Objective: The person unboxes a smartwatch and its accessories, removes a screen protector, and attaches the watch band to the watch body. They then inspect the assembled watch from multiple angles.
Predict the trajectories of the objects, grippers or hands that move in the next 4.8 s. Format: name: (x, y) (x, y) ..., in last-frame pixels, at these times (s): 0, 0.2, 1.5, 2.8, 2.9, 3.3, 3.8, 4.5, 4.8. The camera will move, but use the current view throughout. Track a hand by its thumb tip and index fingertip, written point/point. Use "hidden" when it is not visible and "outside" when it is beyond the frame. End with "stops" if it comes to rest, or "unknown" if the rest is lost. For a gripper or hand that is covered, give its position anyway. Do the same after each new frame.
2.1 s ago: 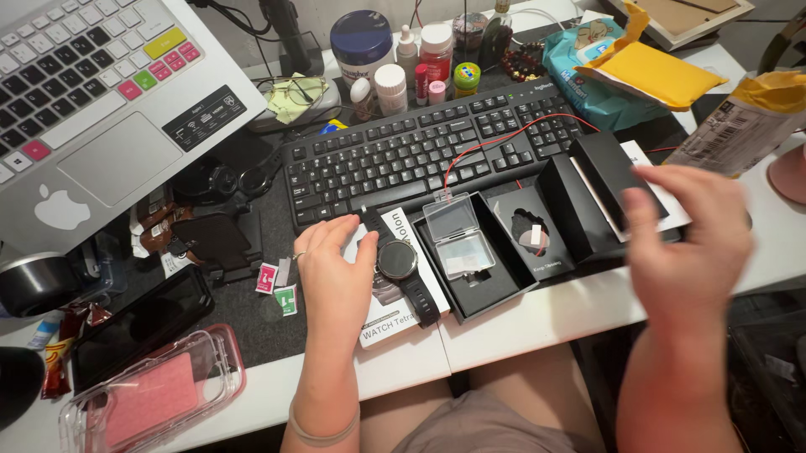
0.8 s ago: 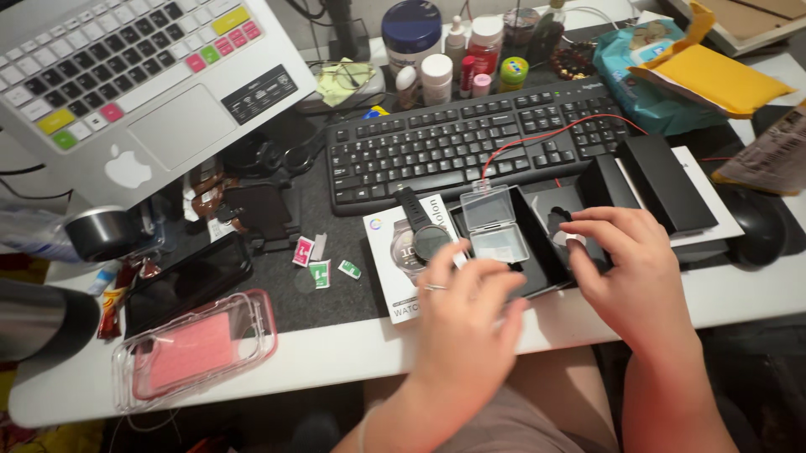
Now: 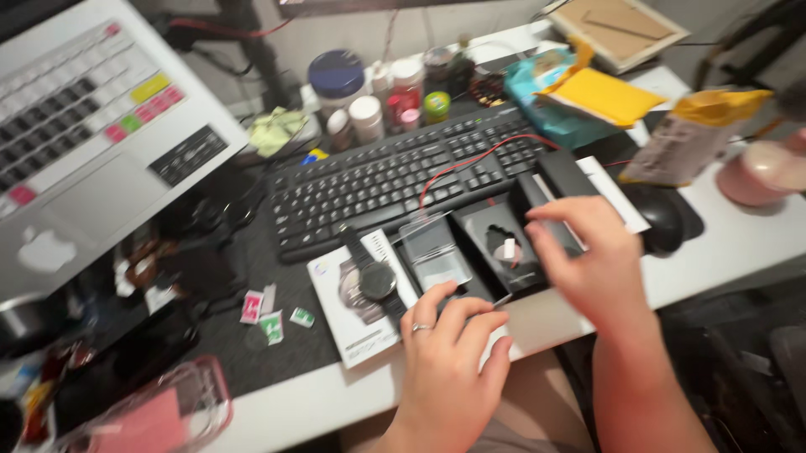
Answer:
yellow padded envelope with torn flap: (602, 93) (602, 93) (651, 98) (591, 194) (590, 179) (603, 72) (620, 98) stops
pink plastic pouch containing a watch cover: hidden hidden hidden (578, 219) (589, 206) (494, 185) (507, 247) (490, 262) (443, 275)
left hand: (505, 343)/(502, 319) (516, 340)/(512, 317) (538, 347)/(536, 326) (552, 224)/(560, 210) (538, 201)/(558, 182) (438, 198)/(435, 183) (460, 310)/(461, 302) (456, 292)/(454, 299) (478, 316)/(463, 319)
right hand: (541, 228)/(545, 212) (693, 131)/(714, 112) (692, 135)/(702, 140) (629, 185)/(645, 179) (631, 175)/(641, 168) (642, 118)/(643, 118) (574, 202)/(543, 181) (493, 300)/(505, 280) (476, 319)/(480, 285)

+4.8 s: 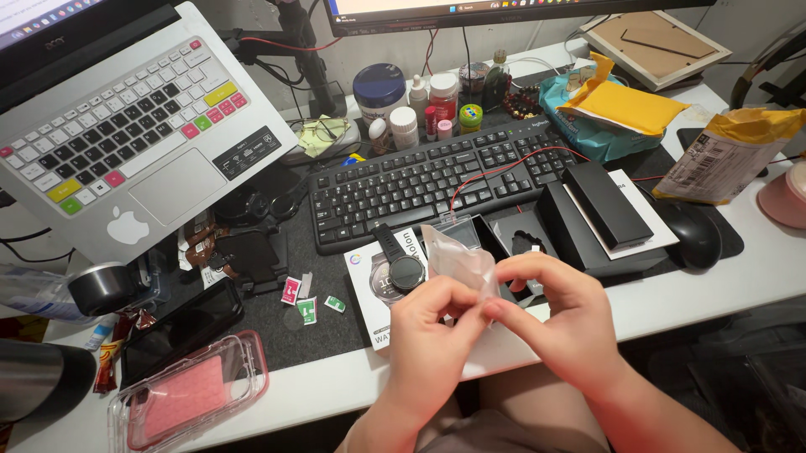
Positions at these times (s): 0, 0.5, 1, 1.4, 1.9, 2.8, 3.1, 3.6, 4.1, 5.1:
pink plastic pouch containing a watch cover: (462, 266) (483, 246) (499, 258) (495, 269) (503, 283) (504, 288) (504, 288) (502, 296) (507, 287) (504, 293)
left hand: (493, 304)/(479, 306) (491, 296)/(486, 290) (483, 288)/(475, 290) (452, 286)/(471, 260) (475, 294)/(481, 274) (469, 296)/(472, 291) (470, 295)/(473, 290) (479, 307)/(480, 295) (484, 313)/(487, 299) (479, 310)/(483, 303)
right hand: (490, 307)/(496, 276) (510, 291)/(506, 279) (504, 285)/(513, 281) (488, 316)/(513, 255) (499, 314)/(491, 243) (520, 312)/(501, 240) (519, 312)/(500, 240) (487, 333)/(483, 253) (496, 322)/(499, 242) (495, 328)/(488, 251)

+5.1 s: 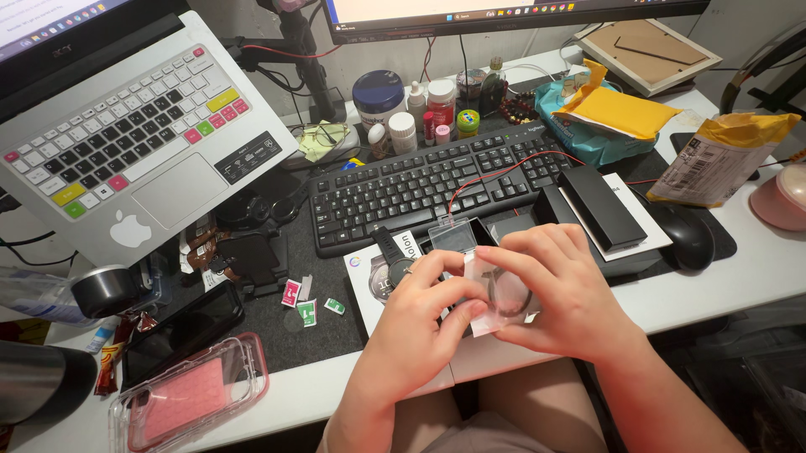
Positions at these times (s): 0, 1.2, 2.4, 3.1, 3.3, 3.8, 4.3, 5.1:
yellow mailer with white shipping label: (717, 160) (717, 160) (717, 160) (717, 160) (717, 160) (725, 146) (674, 207) (609, 223)
pink plastic pouch containing a watch cover: (501, 292) (495, 279) (519, 282) (538, 272) (541, 280) (548, 278) hidden hidden
left hand: (477, 308)/(480, 302) (481, 289)/(470, 270) (512, 278)/(503, 264) (505, 266)/(505, 261) (500, 263)/(493, 264) (508, 261)/(491, 240) (584, 302)/(592, 288) (582, 267)/(570, 254)
right hand: (492, 326)/(485, 251) (500, 309)/(502, 246) (547, 267)/(546, 265) (545, 262)/(537, 259) (588, 250)/(604, 202) (670, 153)/outside (583, 219)/(752, 178) (542, 238)/(637, 203)

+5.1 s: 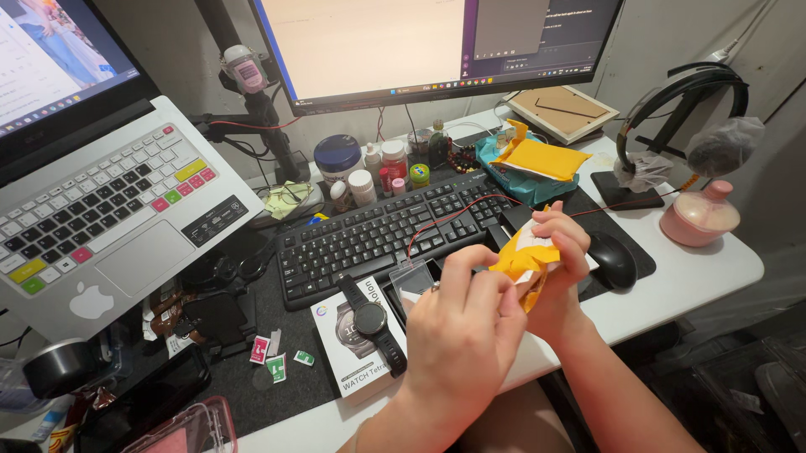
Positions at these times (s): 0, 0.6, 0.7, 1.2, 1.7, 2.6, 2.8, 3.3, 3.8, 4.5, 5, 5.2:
yellow padded envelope with torn flap: (543, 157) (543, 157) (543, 157) (543, 157) (543, 157) (543, 157) (543, 157) (526, 143) (517, 203) (499, 250) (568, 166) (581, 185)
yellow mailer with white shipping label: (529, 258) (535, 248) (538, 252) (485, 286) (492, 289) (595, 178) (607, 231) stops
pink plastic pouch containing a watch cover: hidden (322, 350) (276, 344) (278, 307) (446, 301) (438, 255) (443, 248) (425, 235) (458, 197) (460, 234) hidden hidden
white plastic pouch with clear front: hidden (332, 259) (239, 268) (297, 301) stops
round gray watch bezel cover: hidden (340, 261) (255, 268) (291, 285) (317, 297) stops
left hand: (513, 297)/(501, 287) (278, 276)/(270, 279) (223, 282)/(221, 287) (241, 290)/(231, 269) (427, 337)/(405, 344) (439, 283)/(387, 239) (446, 273)/(394, 223) (419, 254)/(376, 214) (453, 213)/(416, 178) (467, 254)/(444, 236) (366, 218)/(353, 195) (268, 252)/(251, 242)
right hand: (487, 274)/(552, 239) (501, 261)/(567, 218) (499, 265)/(563, 218) (451, 303)/(504, 243) (443, 314)/(513, 248) (587, 215)/(623, 142) (566, 199)/(598, 136) (520, 173)/(539, 102) (480, 252)/(549, 154) (465, 278)/(527, 199) (563, 210)/(607, 145) (587, 219)/(615, 169)

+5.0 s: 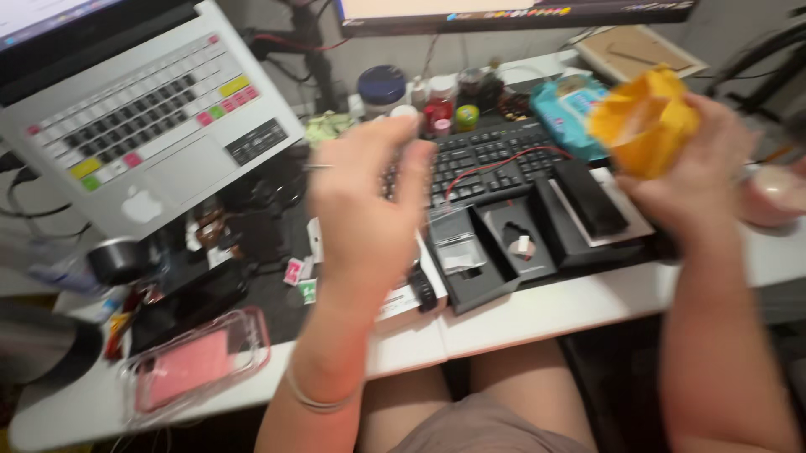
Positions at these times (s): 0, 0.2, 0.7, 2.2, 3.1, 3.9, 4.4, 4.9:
yellow padded envelope with torn flap: (645, 123) (652, 150) (665, 176) stops
white plastic pouch with clear front: (316, 239) (316, 239) (342, 239) (479, 252) (487, 265) (477, 278) (485, 228) (318, 214)
round gray watch bezel cover: (354, 240) (354, 240) (352, 241) hidden (509, 263) (490, 275) (406, 260) (314, 243)
left hand: (423, 157)/(411, 131) (312, 189)/(296, 177) (309, 244)/(298, 228) (464, 273)/(454, 270) (468, 278)/(474, 260) (487, 299)/(488, 290) (370, 260)/(379, 253) (289, 256)/(300, 246)
right hand: (618, 179)/(686, 108) (640, 193)/(683, 140) (582, 200)/(604, 149) (486, 271)/(496, 276) (483, 286)/(490, 222) (479, 293)/(468, 241) (484, 247)/(484, 179) (333, 248)/(321, 167)

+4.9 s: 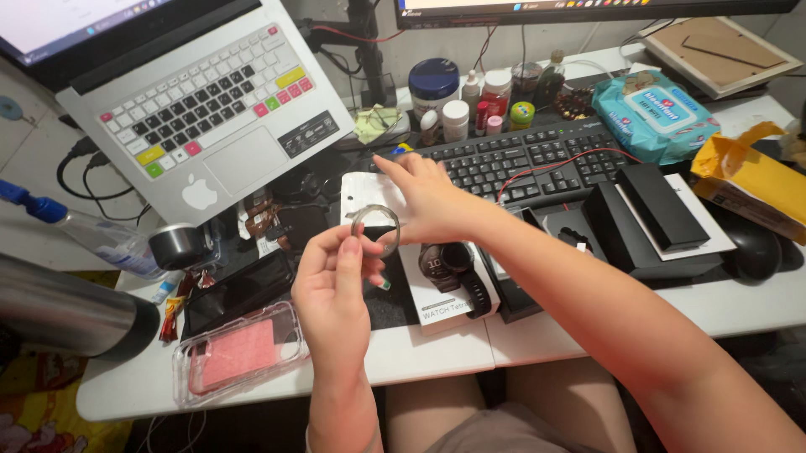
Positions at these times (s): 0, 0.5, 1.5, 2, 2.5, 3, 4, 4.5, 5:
black smartwatch: (456, 257) (456, 257) (455, 255) (458, 248) (471, 257) (492, 276) (561, 328) (541, 315) (463, 278)
white plastic pouch with clear front: (371, 201) (374, 238) stops
round gray watch bezel cover: (375, 232) (448, 251) (456, 257) (460, 251) (471, 259) (545, 285) (565, 331) (552, 404) (552, 404)
left hand: (350, 244)/(360, 233) (429, 240)/(440, 233) (448, 281)/(434, 240) (448, 270)/(431, 237) (442, 264)/(445, 244) (466, 287)/(466, 253) (529, 332)/(528, 297) (517, 322)/(507, 290) (440, 294)/(429, 264)
right hand: (387, 237)/(379, 153) (464, 237)/(455, 232) (471, 246)/(470, 242) (481, 245)/(475, 233) (502, 261)/(497, 244) (562, 274)/(559, 253) (560, 320)/(559, 293) (549, 338)/(578, 297) (518, 429)/(516, 420)

